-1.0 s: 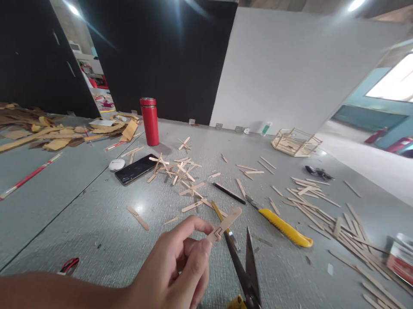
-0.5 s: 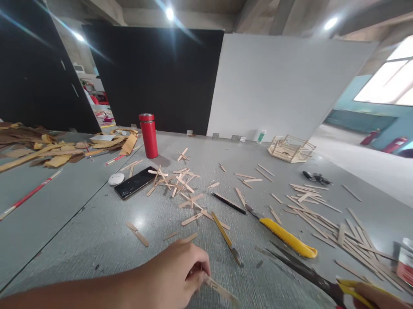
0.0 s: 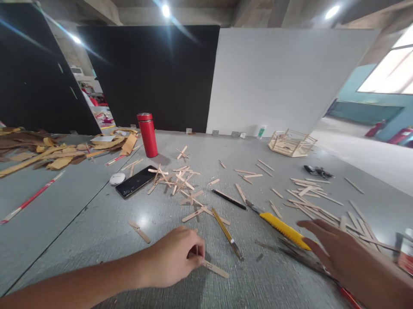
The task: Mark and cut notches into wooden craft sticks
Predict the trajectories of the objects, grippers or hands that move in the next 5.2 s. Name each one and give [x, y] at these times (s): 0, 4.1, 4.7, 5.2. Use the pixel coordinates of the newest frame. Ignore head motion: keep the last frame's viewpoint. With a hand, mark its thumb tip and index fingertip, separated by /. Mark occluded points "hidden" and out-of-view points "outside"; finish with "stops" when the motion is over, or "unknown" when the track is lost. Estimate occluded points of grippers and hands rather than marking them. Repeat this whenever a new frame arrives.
notched wooden craft stick: [212, 268] [221, 265] stops
large yellow and black utility knife: [283, 228] [293, 289] [271, 271] [270, 272]
left hand: [203, 258]/[202, 266] outside/[238, 284] [215, 300]/[236, 270] [210, 301]/[231, 279]
right hand: [310, 237]/[298, 233] [241, 264]/[240, 266] [225, 249]/[231, 265] [222, 249]/[230, 268]

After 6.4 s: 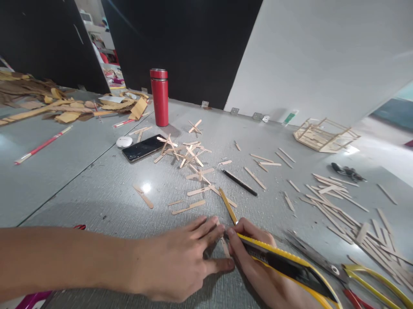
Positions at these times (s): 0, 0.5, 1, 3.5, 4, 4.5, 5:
left hand: [207, 278]/[236, 258] [215, 286]/[233, 252] [215, 282]/[235, 251] [211, 267]/[240, 251] [208, 271]/[237, 252] [212, 263]/[230, 250] [210, 267]/[238, 251]

